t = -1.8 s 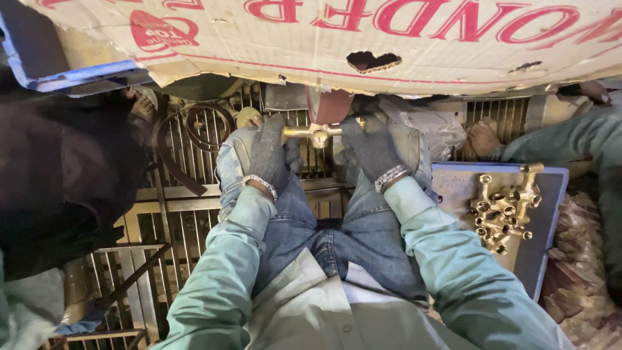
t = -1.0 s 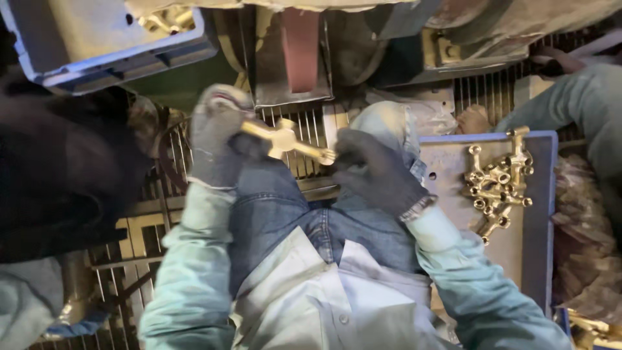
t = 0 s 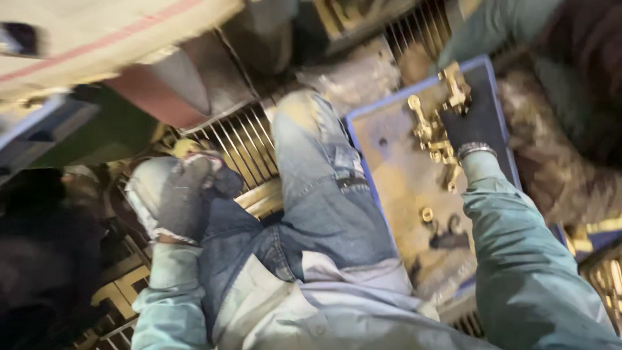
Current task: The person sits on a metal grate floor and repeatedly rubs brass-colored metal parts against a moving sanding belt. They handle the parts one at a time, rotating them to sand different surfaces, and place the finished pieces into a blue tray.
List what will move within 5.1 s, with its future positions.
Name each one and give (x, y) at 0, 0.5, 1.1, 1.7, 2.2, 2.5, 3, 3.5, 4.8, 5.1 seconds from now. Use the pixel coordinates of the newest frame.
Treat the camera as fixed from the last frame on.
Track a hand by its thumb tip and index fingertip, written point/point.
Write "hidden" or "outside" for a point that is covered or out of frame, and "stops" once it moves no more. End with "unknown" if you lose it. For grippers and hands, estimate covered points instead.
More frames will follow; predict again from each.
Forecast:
brass faucet body: (456, 92) (443, 91) (272, 192) (236, 151) (241, 120) (245, 123) (259, 120) (243, 131) (218, 158) (239, 129)
left hand: (203, 160)/(217, 160) (204, 158)/(216, 159) (203, 206)/(229, 203) (162, 193)/(177, 182) (170, 134)/(195, 139) (193, 140)/(212, 144) (230, 118)/(240, 118) (182, 160)/(199, 161) (136, 177)/(162, 175) (215, 135)/(208, 142)
right hand: (446, 113)/(473, 90) (454, 99)/(440, 87) (258, 232)/(236, 184) (272, 145)/(255, 137) (261, 104)/(258, 106) (255, 109)/(253, 110) (236, 117)/(245, 109) (263, 109)/(257, 110) (237, 144)/(232, 148) (250, 120)/(253, 124)

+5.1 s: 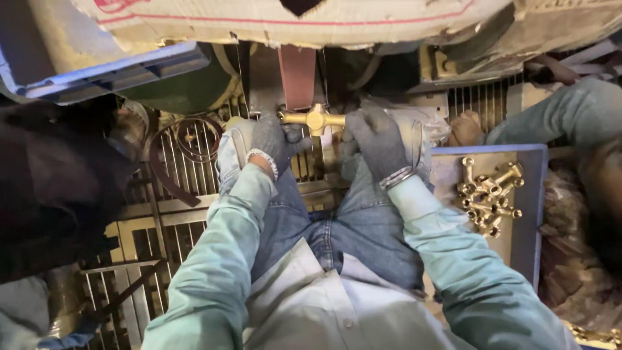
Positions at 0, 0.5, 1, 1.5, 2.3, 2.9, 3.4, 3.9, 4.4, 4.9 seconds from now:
brass faucet body: (316, 120) (316, 114) (317, 107) (317, 109) (318, 112) (300, 117) (297, 115) (294, 110) (298, 115) (341, 168)
left hand: (304, 116)/(293, 120) (274, 101)/(288, 108) (273, 98)/(282, 109) (294, 124)/(294, 124) (281, 123)/(278, 109) (272, 117)/(266, 114) (262, 102)/(265, 111) (268, 111)/(270, 103) (256, 108)/(265, 114) (274, 156)/(280, 139)
right hand: (351, 117)/(349, 122) (348, 109)/(347, 112) (351, 96)/(346, 96) (345, 94)/(344, 97) (356, 107)/(345, 100) (315, 130)/(318, 119) (327, 136)/(319, 123) (330, 125)/(320, 113) (336, 111)/(329, 111) (330, 196)/(331, 187)

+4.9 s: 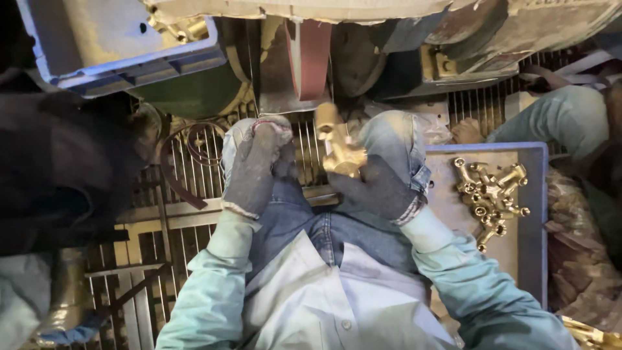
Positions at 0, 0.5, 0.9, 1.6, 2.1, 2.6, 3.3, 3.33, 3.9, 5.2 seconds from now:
brass faucet body: (340, 151) (325, 105) (319, 110) (323, 106) (325, 105) (341, 111) (305, 116) (305, 115) (304, 105) (344, 133)
left hand: (276, 135)/(281, 121) (305, 115)/(301, 100) (284, 99)/(293, 103) (276, 94)/(290, 103) (296, 103)/(296, 92) (303, 134)/(291, 98) (288, 117)/(279, 112) (289, 117)/(279, 112) (274, 99)/(274, 103) (288, 142)/(295, 130)
right hand: (330, 178)/(331, 171) (356, 94)/(350, 96) (344, 97)/(345, 101) (353, 108)/(350, 99) (357, 105)/(353, 91) (369, 114)/(372, 93) (322, 125)/(322, 110) (321, 131)/(321, 112) (329, 118)/(322, 109) (339, 156)/(344, 117)

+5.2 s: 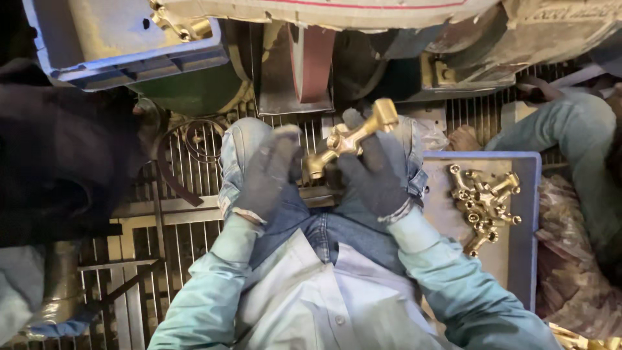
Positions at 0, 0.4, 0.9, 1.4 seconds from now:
brass faucet body: (345, 140) (325, 116) (314, 120) (319, 112)
left hand: (289, 147)/(296, 135) (316, 131)/(317, 121) (308, 115)/(310, 110) (312, 116)/(311, 117)
right hand: (339, 162)/(345, 124) (324, 129)/(327, 105) (319, 111)/(319, 115) (328, 125)/(326, 119)

